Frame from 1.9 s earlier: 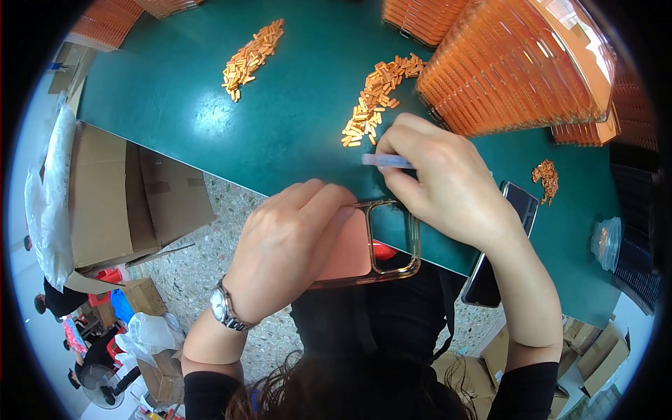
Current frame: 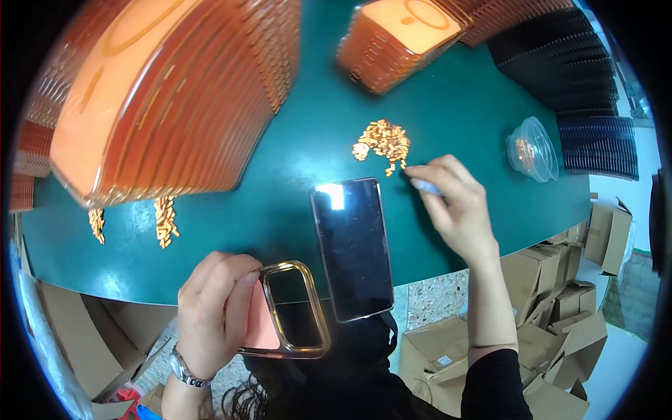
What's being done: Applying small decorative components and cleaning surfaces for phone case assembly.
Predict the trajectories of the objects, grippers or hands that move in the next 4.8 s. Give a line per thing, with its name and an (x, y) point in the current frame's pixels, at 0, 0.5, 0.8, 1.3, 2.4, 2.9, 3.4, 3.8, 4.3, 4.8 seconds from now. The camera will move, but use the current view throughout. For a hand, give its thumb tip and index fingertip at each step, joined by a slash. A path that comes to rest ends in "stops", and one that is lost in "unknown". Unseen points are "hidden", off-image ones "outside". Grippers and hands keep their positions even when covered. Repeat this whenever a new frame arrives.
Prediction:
light blue pen-like tool: (437, 191) (436, 183) (418, 168) (348, 239) (355, 239) (343, 238) (404, 195) (473, 128) (466, 128) (466, 130)
orange phone case with clear rim: (257, 311) (275, 295) (275, 294) (271, 293) (252, 289) (248, 290) (237, 304) hidden (126, 45) (122, 30)
left hand: (247, 275)/(251, 269) (265, 262)/(266, 257) (271, 262)/(271, 255) (275, 260)/(275, 251) (271, 257)/(258, 260) (259, 273)/(245, 273) (232, 379)/(211, 282) unknown
right hand: (426, 186)/(414, 169) (409, 178)/(408, 169) (399, 167)/(406, 166) (325, 261)/(310, 247) (309, 258)/(290, 231) (297, 258)/(286, 235) (349, 214)/(333, 218) (452, 110)/(451, 87) (439, 114)/(439, 95) (437, 118)/(437, 99)

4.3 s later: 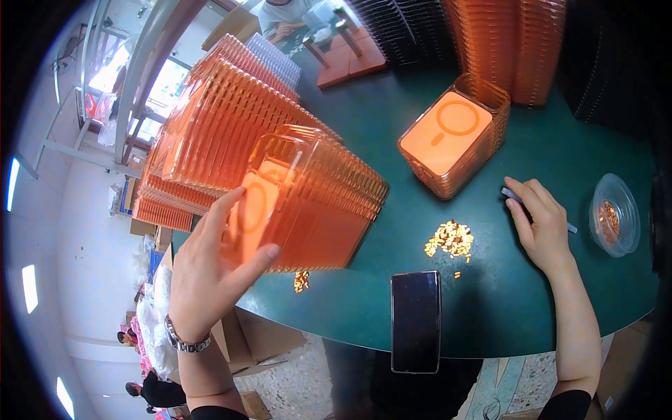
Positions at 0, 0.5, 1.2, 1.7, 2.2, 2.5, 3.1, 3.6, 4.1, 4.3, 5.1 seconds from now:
light blue pen-like tool: (538, 210) (537, 213) (537, 210) (507, 261) (480, 254) (465, 262) (394, 310) (375, 306) (380, 316) (375, 314) (328, 276)
orange phone case with clear rim: (262, 205) (224, 234) stops
orange phone case with clear rim: (454, 124) (454, 124) (458, 95) (322, 337) (351, 338) (354, 337) (348, 336) (326, 335) (325, 335) (325, 335) (302, 336)
left hand: (270, 247)/(234, 193) (269, 250)/(227, 192) (478, 131)/(443, 69) (305, 315)/(306, 303) (349, 318)/(349, 312) (356, 317)/(356, 314) (351, 315)/(349, 314) (341, 317)/(329, 316) (345, 316)/(327, 317) (340, 316)/(327, 318) (298, 325)/(296, 321)
right hand: (511, 201)/(509, 181) (508, 206)/(507, 187) (507, 206)/(505, 186) (488, 253)/(485, 243) (467, 257)/(472, 251) (452, 271)/(454, 260) (382, 317)/(368, 307) (363, 318)/(345, 296) (364, 318)/(354, 302) (359, 318)/(352, 303) (321, 280)/(324, 275)

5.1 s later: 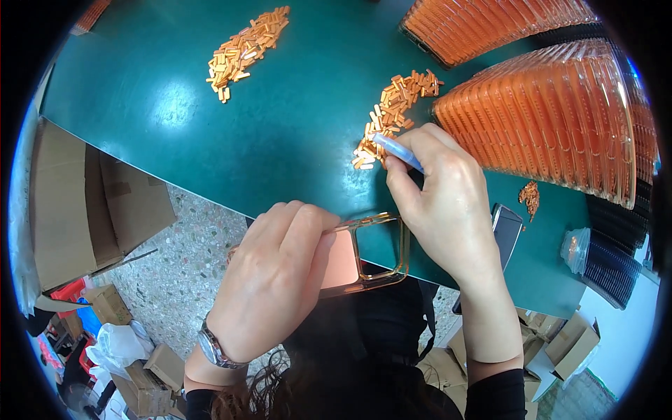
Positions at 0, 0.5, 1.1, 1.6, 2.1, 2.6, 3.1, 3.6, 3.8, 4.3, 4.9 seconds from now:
light blue pen-like tool: (415, 162) (435, 180) (409, 207) (410, 201) (435, 215) (376, 165) (287, 66) (292, 74) (306, 81) (316, 82) (405, 194)
orange phone case with clear rim: (328, 259) (341, 257) (340, 259) (337, 255) (337, 251) (324, 260) (334, 256) stops
left hand: (322, 236)/(323, 227) (331, 232)/(335, 221) (322, 211)/(319, 203) (329, 211)/(322, 201) (344, 218)/(327, 214) (333, 232)/(332, 226) (350, 232)/(339, 225) (350, 229)/(337, 223) (345, 229)/(336, 224) (330, 219)/(330, 213) (322, 202)/(320, 198)
right hand: (394, 161)/(400, 154) (414, 177)/(420, 173) (375, 219)/(373, 204) (374, 207)/(377, 198) (383, 220)/(376, 194) (342, 170)/(336, 137) (263, 73)/(271, 61) (261, 83)/(271, 75) (270, 90)/(278, 81) (282, 99)/(292, 86) (366, 209)/(359, 194)

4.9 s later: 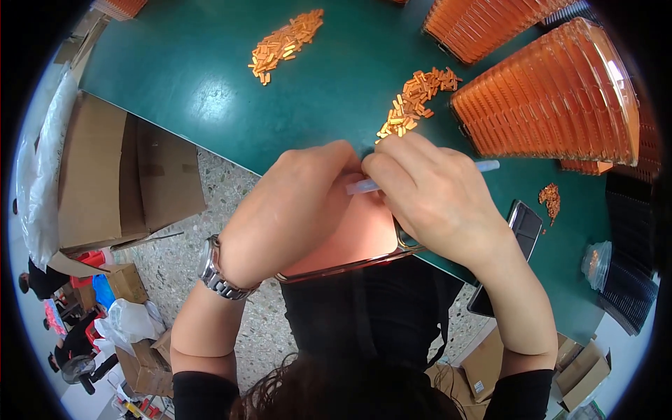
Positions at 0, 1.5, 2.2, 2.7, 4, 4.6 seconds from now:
light blue pen-like tool: (423, 176) (562, 257) (572, 208) (568, 209) (521, 254) (329, 60)
orange phone case with clear rim: (355, 226) (461, 271) (594, 42) hidden hidden hidden
orange phone case with clear rim: hidden (604, 144) (604, 144) (607, 153) (342, 221) (345, 233)
left hand: (346, 178)/(345, 176) (415, 362)/(394, 236) unknown
right hand: (387, 190)/(380, 172) (498, 246)/(516, 247) (565, 184)/(575, 174) (558, 189)/(565, 181) (488, 244)/(487, 214) (306, 60)/(312, 57)

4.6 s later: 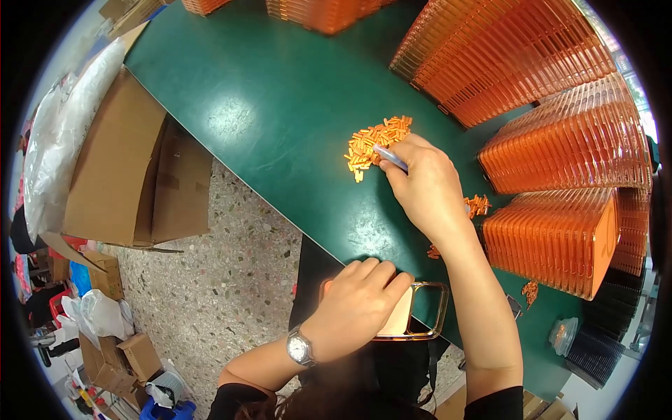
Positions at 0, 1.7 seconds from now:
light blue pen-like tool: (404, 167) (474, 310)
orange phone case with clear rim: (391, 311) (414, 320)
left hand: (388, 295)/(405, 280) (420, 299)/(427, 293)
right hand: (387, 161)/(390, 158) (439, 307)/(445, 287)

